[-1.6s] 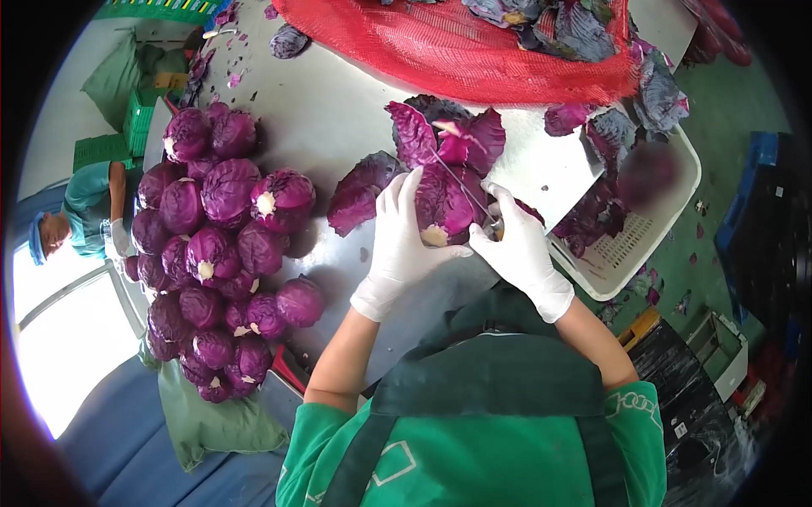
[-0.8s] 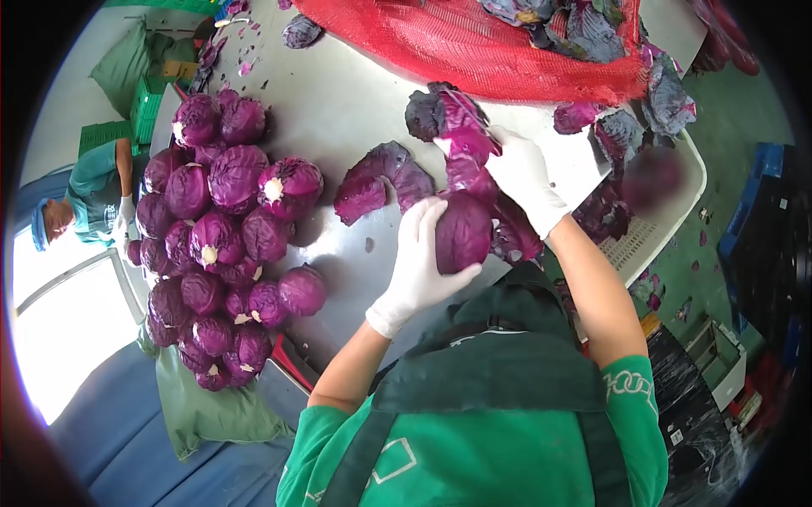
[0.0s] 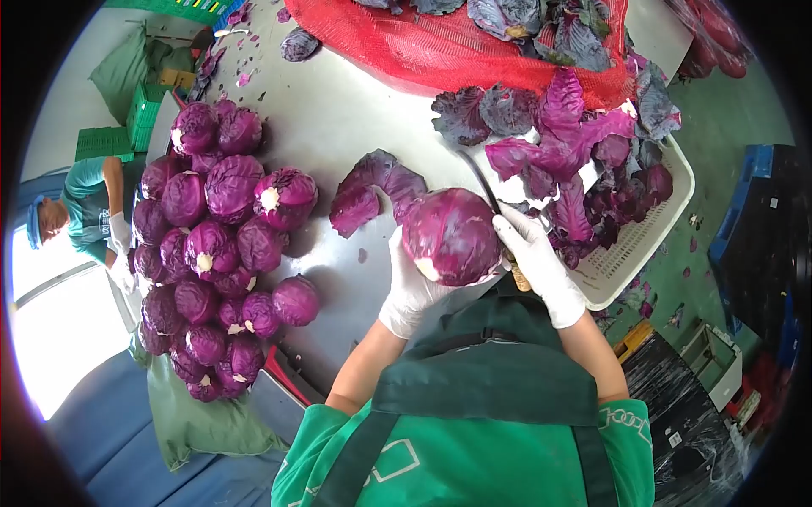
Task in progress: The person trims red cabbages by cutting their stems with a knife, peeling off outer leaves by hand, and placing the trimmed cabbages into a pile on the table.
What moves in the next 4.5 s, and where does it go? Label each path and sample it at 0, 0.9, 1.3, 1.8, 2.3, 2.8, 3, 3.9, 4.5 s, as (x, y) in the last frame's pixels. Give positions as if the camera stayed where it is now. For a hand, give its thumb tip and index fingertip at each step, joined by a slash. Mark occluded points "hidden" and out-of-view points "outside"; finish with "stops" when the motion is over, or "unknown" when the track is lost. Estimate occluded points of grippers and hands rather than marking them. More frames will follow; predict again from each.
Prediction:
red cabbage: (450, 236) (449, 221) (445, 212) (485, 226) (484, 217) (489, 239) (466, 242) (443, 244) (429, 250)
knife with wooden handle: (492, 203) (501, 212) (508, 236) (510, 214) (494, 211) (535, 170) (531, 169) (489, 196) (458, 216)
left hand: (403, 221)/(456, 203) (451, 225)/(415, 186) (432, 198)/(415, 175) (499, 260)/(465, 185) (499, 251)/(474, 190) (491, 273)/(477, 198) (470, 284)/(445, 205) (449, 287)/(420, 208) (442, 272)/(403, 209)
right hand: (490, 223)/(481, 208) (483, 255)/(491, 230) (497, 246)/(505, 239) (518, 244)/(525, 205) (505, 230)/(512, 193) (538, 180)/(535, 163) (517, 180)/(528, 153) (490, 208)/(498, 195) (457, 241)/(461, 223)

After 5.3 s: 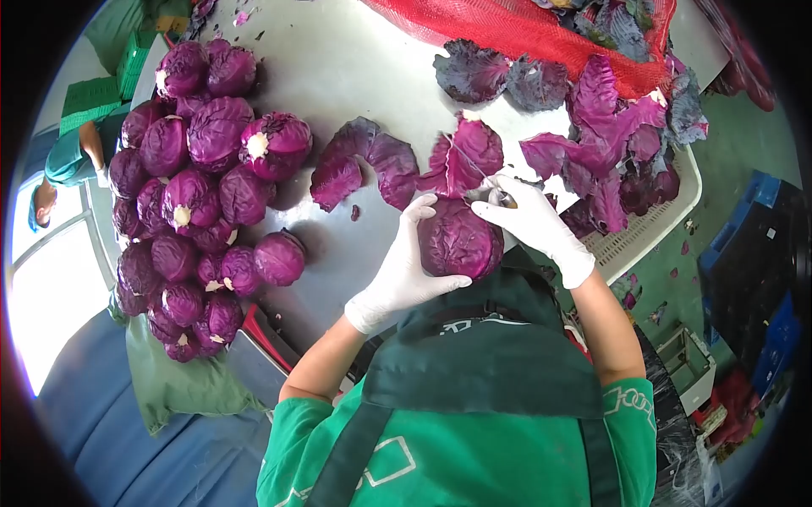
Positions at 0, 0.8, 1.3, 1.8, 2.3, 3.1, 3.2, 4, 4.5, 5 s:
red cabbage: (459, 238) (454, 238) (457, 255) (448, 217) (449, 207) (453, 206) (456, 206) (431, 214) (457, 211) (464, 207)
knife with wooden handle: (492, 188) (484, 173) (504, 175) (496, 184) (469, 221) (462, 193) (462, 194) (464, 167) (470, 164) (475, 162)
left hand: (467, 282)/(434, 203) (468, 283)/(427, 203) (454, 298)/(451, 221) (460, 255)/(412, 179) (465, 247)/(421, 168) (478, 236)/(419, 174) (479, 238)/(421, 174) (458, 246)/(394, 187) (467, 249)/(433, 176) (474, 240)/(440, 170)
right hand: (472, 212)/(482, 193) (485, 212)/(494, 187) (513, 198)/(519, 197) (489, 212)/(488, 188) (481, 242)/(492, 194) (476, 216)/(478, 178) (492, 207)/(481, 172) (455, 208)/(479, 156) (477, 216)/(486, 193) (489, 187)/(496, 182)

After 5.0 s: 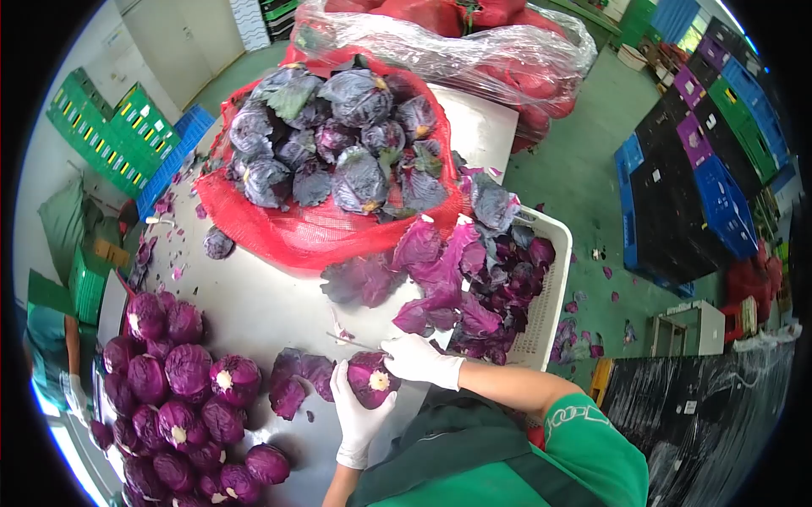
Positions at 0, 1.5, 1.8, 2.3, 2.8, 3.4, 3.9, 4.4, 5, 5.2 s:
red cabbage: (372, 379) (359, 405) (363, 405) (362, 418) (357, 414) (384, 395) (381, 382) stops
knife with wooden handle: (368, 347) (376, 380) (371, 384) (362, 392) (386, 379) (412, 364) (415, 356) (393, 376) stops
left hand: (392, 396)/(345, 362) (369, 406)/(333, 400) (372, 405)/(339, 402) (376, 429)/(340, 392) (374, 424)/(330, 396) (402, 417)/(351, 386) (403, 398)/(352, 365) (403, 388)/(355, 356) stops
right hand: (385, 359)/(388, 353) (381, 394)/(374, 377) (410, 324)/(407, 312) (375, 404)/(364, 386) (381, 337)/(387, 321) (404, 380)/(406, 378) (427, 374)/(422, 354) (407, 384)/(401, 349) stops

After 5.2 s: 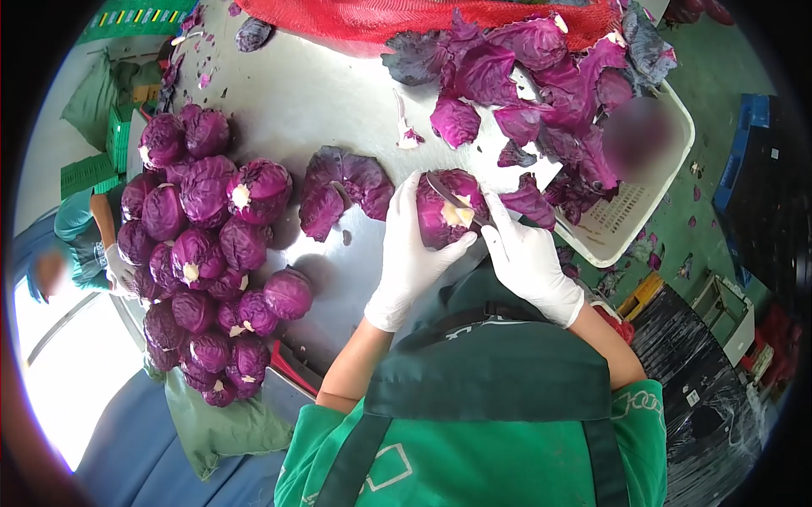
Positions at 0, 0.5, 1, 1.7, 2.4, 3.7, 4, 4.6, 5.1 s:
red cabbage: (449, 208) (454, 209) (424, 230) (417, 242) (427, 228) (438, 227) (441, 227) (420, 231) (426, 228)
knife with wooden handle: (466, 209) (466, 195) (488, 123) (477, 159) (463, 199) (453, 174) (440, 179) (442, 201) (430, 235)
left hand: (468, 235)/(414, 172) (471, 242)/(422, 176) (431, 273)/(381, 216) (420, 257)/(386, 211) (434, 242)/(410, 186) (447, 247)/(422, 181) (451, 251)/(429, 182) (424, 244)/(397, 186) (440, 247)/(402, 187)
right hand: (483, 232)/(488, 181) (487, 209)/(480, 176) (499, 142)/(497, 133) (483, 181)/(493, 134) (457, 236)/(465, 205) (454, 216)/(451, 180) (463, 215)/(466, 191) (440, 246)/(449, 199) (459, 233)/(468, 221)

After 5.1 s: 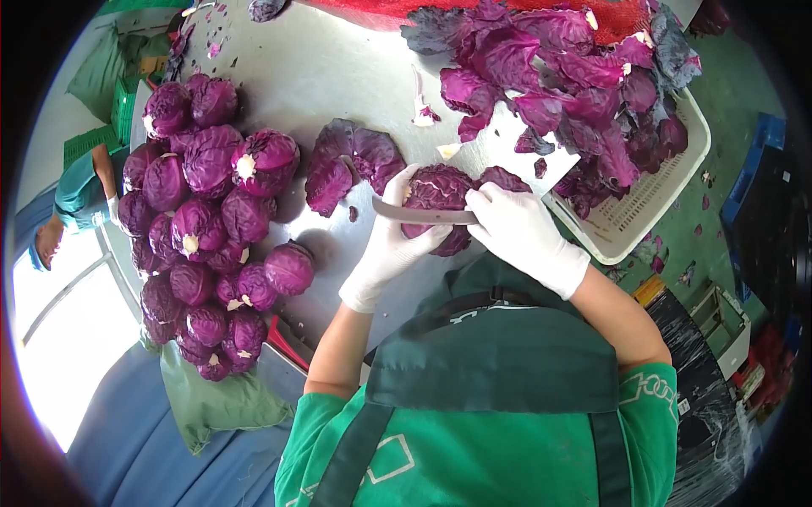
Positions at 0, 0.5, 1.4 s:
knife with wooden handle: (441, 217) (436, 180) (434, 188)
left hand: (451, 230)/(415, 165) (450, 229)/(421, 162) (441, 213)/(427, 153)
right hand: (471, 217)/(482, 205) (449, 209)/(454, 178) (452, 188)/(440, 155)

